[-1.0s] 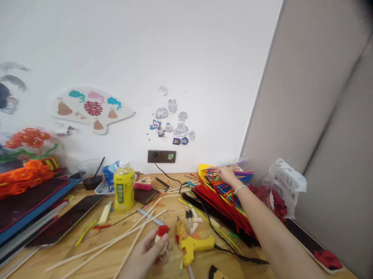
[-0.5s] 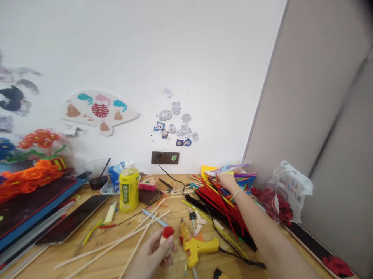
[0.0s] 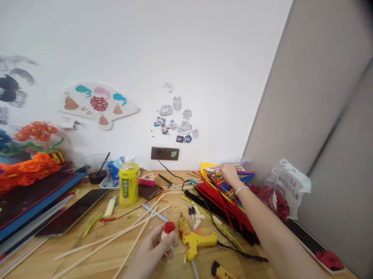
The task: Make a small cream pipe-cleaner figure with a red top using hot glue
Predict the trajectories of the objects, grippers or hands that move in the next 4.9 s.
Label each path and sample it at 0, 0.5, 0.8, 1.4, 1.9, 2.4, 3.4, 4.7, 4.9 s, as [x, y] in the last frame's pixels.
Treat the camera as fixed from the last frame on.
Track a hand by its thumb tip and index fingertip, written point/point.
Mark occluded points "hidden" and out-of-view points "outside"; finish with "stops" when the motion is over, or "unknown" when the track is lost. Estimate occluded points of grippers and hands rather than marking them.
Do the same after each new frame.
pale yellow pipe cleaner: [217, 170] [233, 177] [235, 162] [230, 190] [220, 248] [223, 249] [176, 235] [173, 233] [172, 234]
left hand: [177, 231]/[176, 235] [176, 231]/[176, 238] [177, 231]/[176, 239] [173, 225]/[174, 228] [166, 223]/[169, 236] [169, 224]/[171, 232] [173, 227]/[178, 241] [174, 227]/[175, 239] [173, 227]/[171, 225]
right hand: [218, 172]/[218, 168] [232, 152]/[233, 149] [241, 130]/[243, 129] [208, 187]/[194, 182] [171, 230]/[168, 238] [175, 231]/[172, 223] [175, 237]/[170, 221] [175, 239]/[168, 220] [172, 241]/[167, 223]

